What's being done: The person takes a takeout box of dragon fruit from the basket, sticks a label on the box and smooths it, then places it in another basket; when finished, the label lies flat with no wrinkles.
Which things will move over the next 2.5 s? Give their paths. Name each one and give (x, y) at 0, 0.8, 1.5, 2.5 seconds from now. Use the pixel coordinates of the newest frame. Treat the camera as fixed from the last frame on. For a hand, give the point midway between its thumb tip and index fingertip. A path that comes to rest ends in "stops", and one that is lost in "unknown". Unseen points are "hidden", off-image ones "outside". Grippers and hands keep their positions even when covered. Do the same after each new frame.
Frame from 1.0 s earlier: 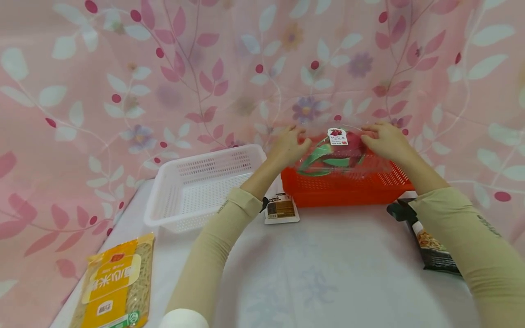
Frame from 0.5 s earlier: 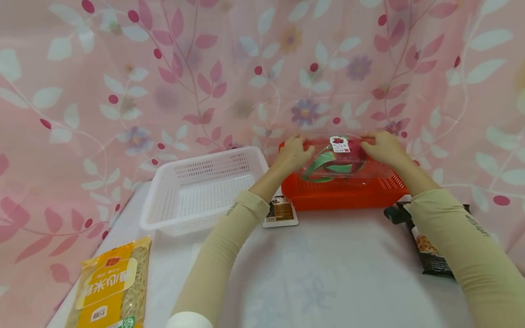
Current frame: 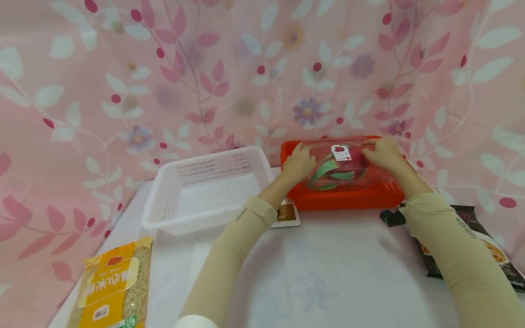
left hand: (311, 151) (308, 163) (309, 168) (310, 172)
right hand: (362, 145) (358, 155) (357, 162) (356, 162)

